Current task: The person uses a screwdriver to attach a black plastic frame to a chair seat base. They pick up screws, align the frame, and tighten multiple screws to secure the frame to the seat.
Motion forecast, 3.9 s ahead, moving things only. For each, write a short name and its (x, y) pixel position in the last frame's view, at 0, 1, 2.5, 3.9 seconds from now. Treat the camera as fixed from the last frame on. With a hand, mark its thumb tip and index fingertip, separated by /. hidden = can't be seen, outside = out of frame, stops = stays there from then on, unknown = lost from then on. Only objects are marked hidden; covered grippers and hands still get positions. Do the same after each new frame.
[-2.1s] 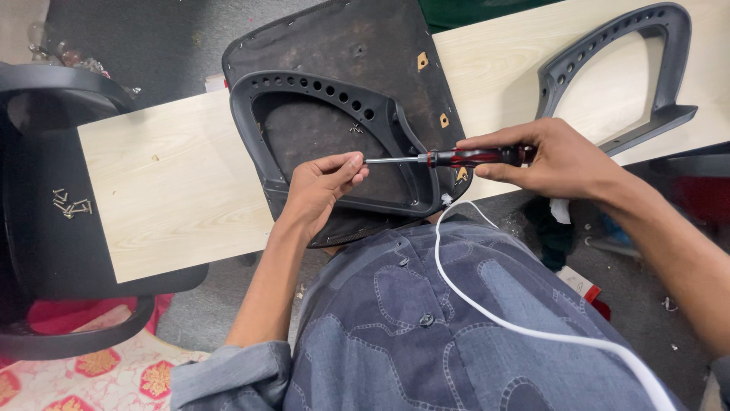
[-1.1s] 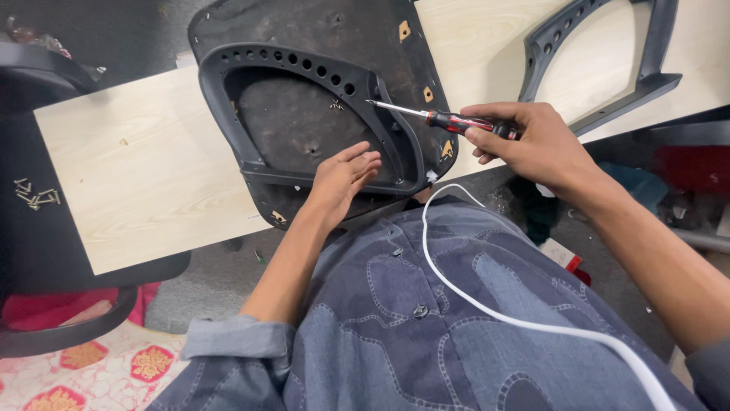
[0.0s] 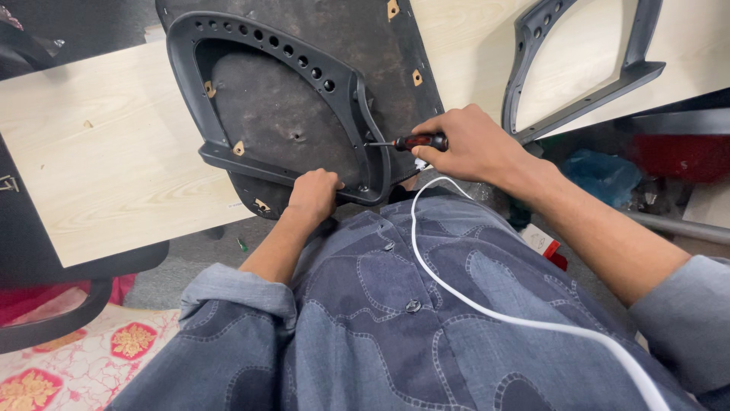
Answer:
red and black screwdriver: (408, 143) (424, 129) (430, 111) (416, 106)
small metal screw: (367, 144) (364, 124) (361, 98) (340, 95)
left hand: (333, 196)/(337, 189) (309, 175)/(313, 186) (352, 152)/(360, 154) (363, 128)/(362, 133)
right hand: (416, 152)/(417, 134) (434, 139)/(436, 123) (450, 121)/(448, 108) (436, 115)/(432, 100)

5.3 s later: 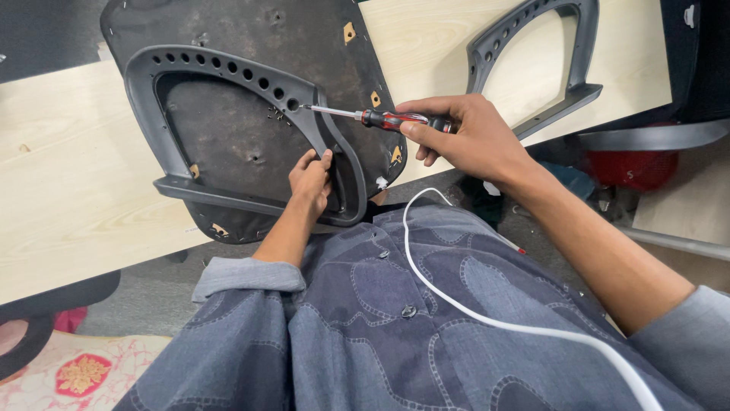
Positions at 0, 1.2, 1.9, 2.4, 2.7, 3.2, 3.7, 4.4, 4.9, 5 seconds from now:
black plastic armrest frame: (255, 79) (254, 76) (261, 78) (325, 90) (323, 99) (327, 104) (331, 104) stops
left hand: (328, 154)/(324, 152) (327, 156)/(330, 149) (328, 170)/(326, 154) (309, 189)/(310, 174) (299, 197)/(301, 182) (299, 209)/(294, 203) (305, 205)/(295, 204) stops

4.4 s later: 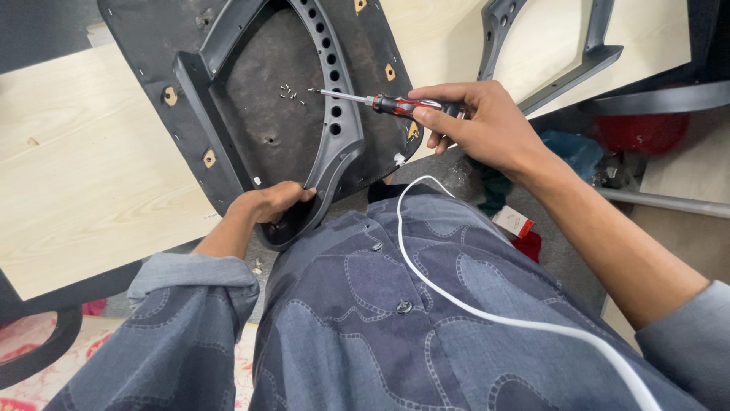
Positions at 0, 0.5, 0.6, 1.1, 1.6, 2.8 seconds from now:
left hand: (311, 191)/(303, 196) (318, 191)/(307, 195) (314, 193)/(301, 196) (310, 194)/(301, 191) (307, 195)/(303, 181) (291, 212)/(292, 201)

